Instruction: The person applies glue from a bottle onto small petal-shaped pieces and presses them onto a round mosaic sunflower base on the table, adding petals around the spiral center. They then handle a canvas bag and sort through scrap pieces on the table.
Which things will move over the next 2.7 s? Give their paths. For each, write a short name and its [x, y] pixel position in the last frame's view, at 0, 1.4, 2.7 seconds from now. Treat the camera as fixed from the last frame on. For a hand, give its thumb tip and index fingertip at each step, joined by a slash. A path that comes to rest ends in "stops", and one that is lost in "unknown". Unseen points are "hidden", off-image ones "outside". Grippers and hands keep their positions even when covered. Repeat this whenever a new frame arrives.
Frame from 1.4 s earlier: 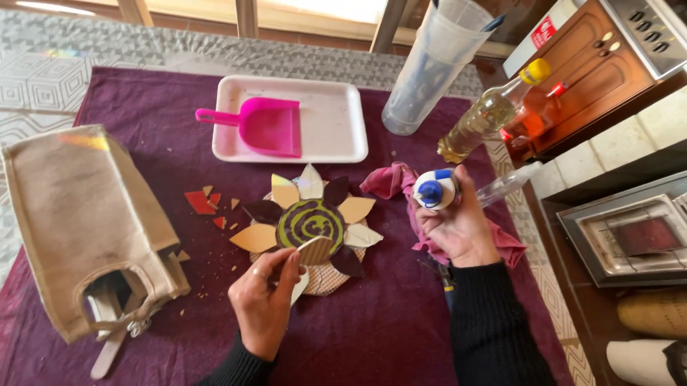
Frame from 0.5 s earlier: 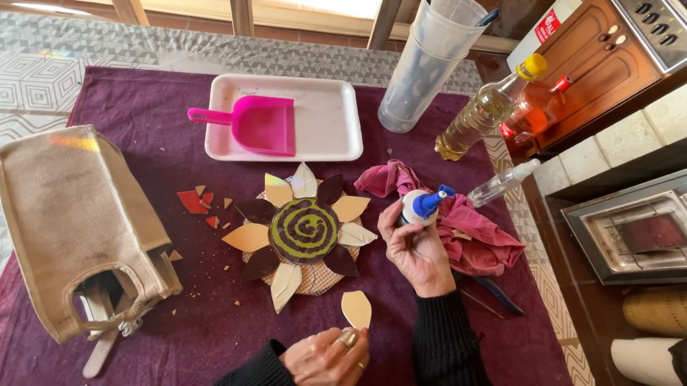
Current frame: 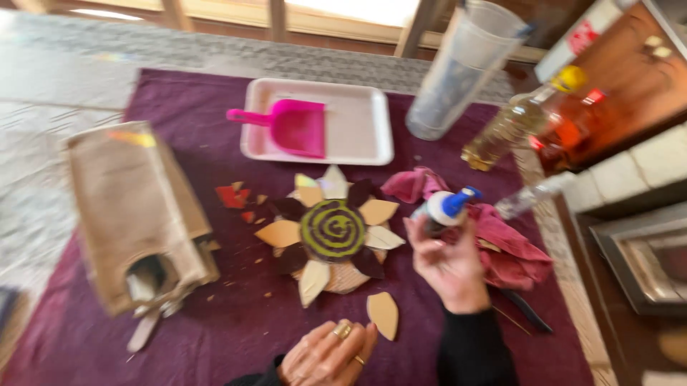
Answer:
beige canvas bag: [137, 214] [154, 177] [145, 162]
left hand: [357, 334]/[366, 327] [120, 128]/[124, 126] [104, 113]/[103, 102]
right hand: [469, 209]/[419, 211] [201, 220]/[198, 207] [210, 216]/[183, 194]

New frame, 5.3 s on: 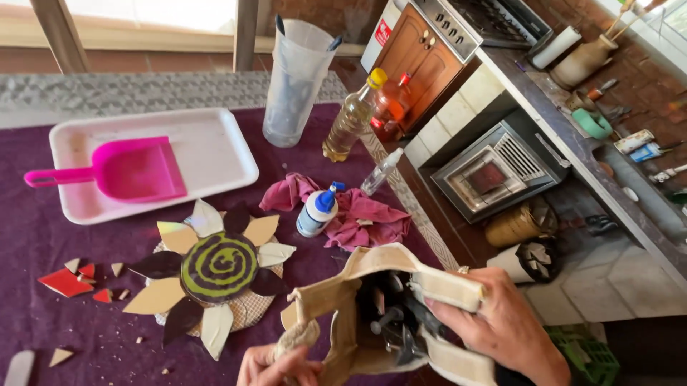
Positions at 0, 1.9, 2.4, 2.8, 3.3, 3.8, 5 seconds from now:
beige canvas bag: [381, 311] [398, 328] [395, 324] [391, 321] [385, 319] [392, 313] [399, 301]
right hand: [432, 306]/[428, 294] [447, 358]/[456, 348] [434, 322]/[435, 315] [429, 313]/[431, 310] [428, 323]/[442, 319] [431, 336]/[443, 327] [419, 355]/[423, 251]

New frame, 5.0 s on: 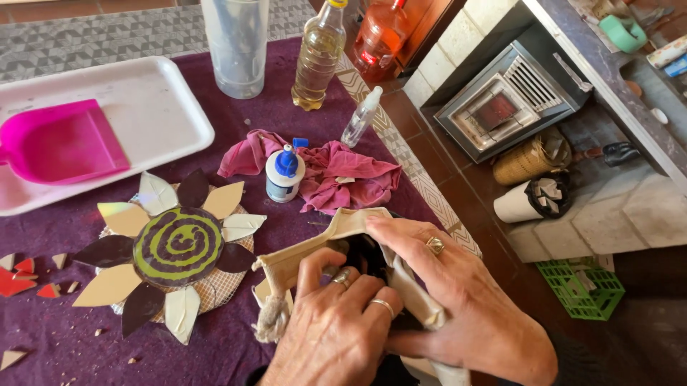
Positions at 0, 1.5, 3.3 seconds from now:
beige canvas bag: [354, 279] [349, 286] [395, 274]
left hand: [385, 317]/[389, 306] [306, 353]/[323, 330] [342, 332]/[357, 320]
right hand: [380, 337]/[372, 221] [368, 285]/[365, 215] [471, 282]/[450, 288]

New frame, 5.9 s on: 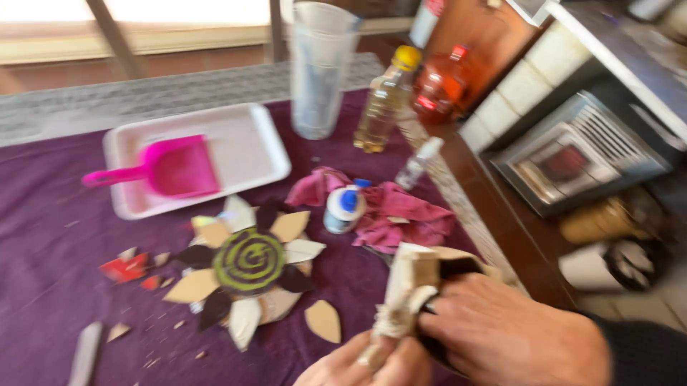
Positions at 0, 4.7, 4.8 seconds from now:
beige canvas bag: [429, 289] [443, 320] [430, 321]
right hand: [445, 352]/[445, 338] [504, 332]/[493, 271] [499, 332]/[486, 270]

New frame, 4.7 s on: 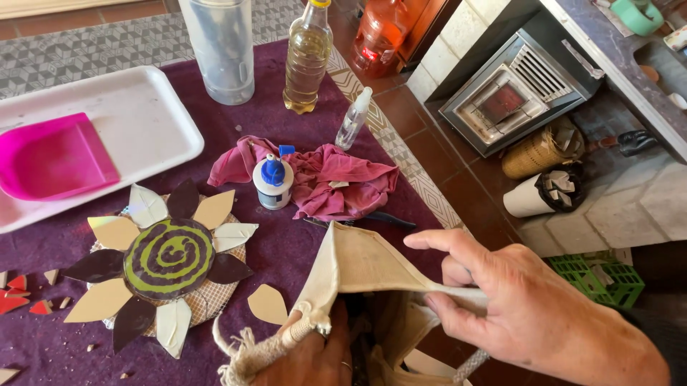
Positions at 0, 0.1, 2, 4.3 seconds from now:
beige canvas bag: [365, 300] [363, 297] [356, 301] [374, 284]
right hand: [431, 301]/[414, 235] [427, 302]/[408, 235] [438, 338]/[397, 284] [425, 363]/[401, 344]

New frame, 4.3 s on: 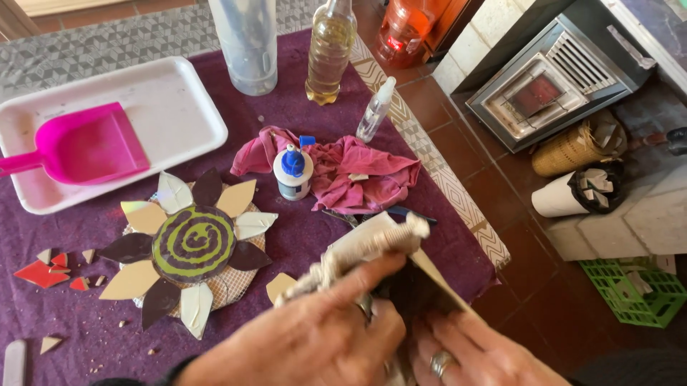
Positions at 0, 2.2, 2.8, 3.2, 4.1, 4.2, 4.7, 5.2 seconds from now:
beige canvas bag: [392, 279] hidden hidden hidden outside outside outside outside
right hand: [442, 361]/[417, 340] [361, 162]/[344, 155] unknown

